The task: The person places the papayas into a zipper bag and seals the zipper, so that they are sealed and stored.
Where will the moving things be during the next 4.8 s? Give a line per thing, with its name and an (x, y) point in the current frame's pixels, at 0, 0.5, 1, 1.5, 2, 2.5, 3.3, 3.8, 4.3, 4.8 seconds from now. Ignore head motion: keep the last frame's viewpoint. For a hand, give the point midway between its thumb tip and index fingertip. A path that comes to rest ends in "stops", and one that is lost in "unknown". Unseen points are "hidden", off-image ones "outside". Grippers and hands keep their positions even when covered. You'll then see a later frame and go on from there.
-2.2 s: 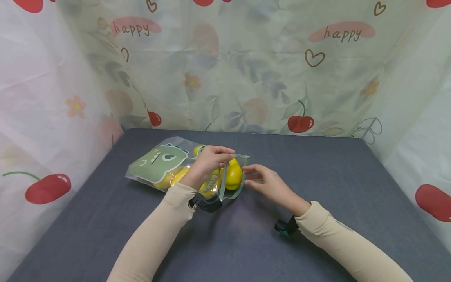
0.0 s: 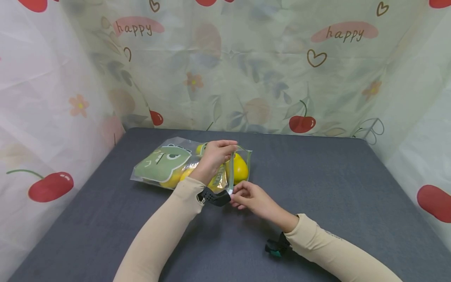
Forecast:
yellow papaya: (238, 168) (238, 168) (238, 168) (238, 168) (238, 168) (238, 168) (238, 168) (238, 168) (239, 162) (237, 158)
left hand: (238, 144) (238, 145) (230, 148) (225, 185) (220, 207) (225, 195) (227, 194) (231, 195) (233, 199) (234, 199)
right hand: (231, 194) (231, 193) (231, 194) (232, 194) (232, 194) (231, 194) (231, 192) (234, 186) (240, 177) (243, 170)

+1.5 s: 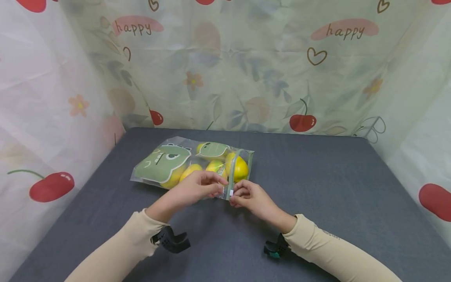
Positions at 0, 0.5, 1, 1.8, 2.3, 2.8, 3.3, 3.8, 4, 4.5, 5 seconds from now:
clear zipper bag with green dinosaur print: (195, 166) (195, 166) (195, 167) (195, 167) (197, 167) (197, 168) (198, 167) (200, 169) (203, 169) (205, 169) (207, 171)
yellow papaya: (237, 167) (237, 167) (237, 167) (237, 167) (237, 167) (238, 161) (237, 158) (238, 157) (241, 157) (243, 158) (244, 159)
left hand: (224, 184) (220, 207) (225, 194) (227, 193) (231, 194) (233, 198) (234, 198) (234, 201) (236, 202) (239, 203) (235, 211)
right hand: (232, 193) (232, 193) (231, 193) (231, 192) (234, 185) (240, 177) (243, 169) (250, 158) (254, 155) (259, 150) (259, 152)

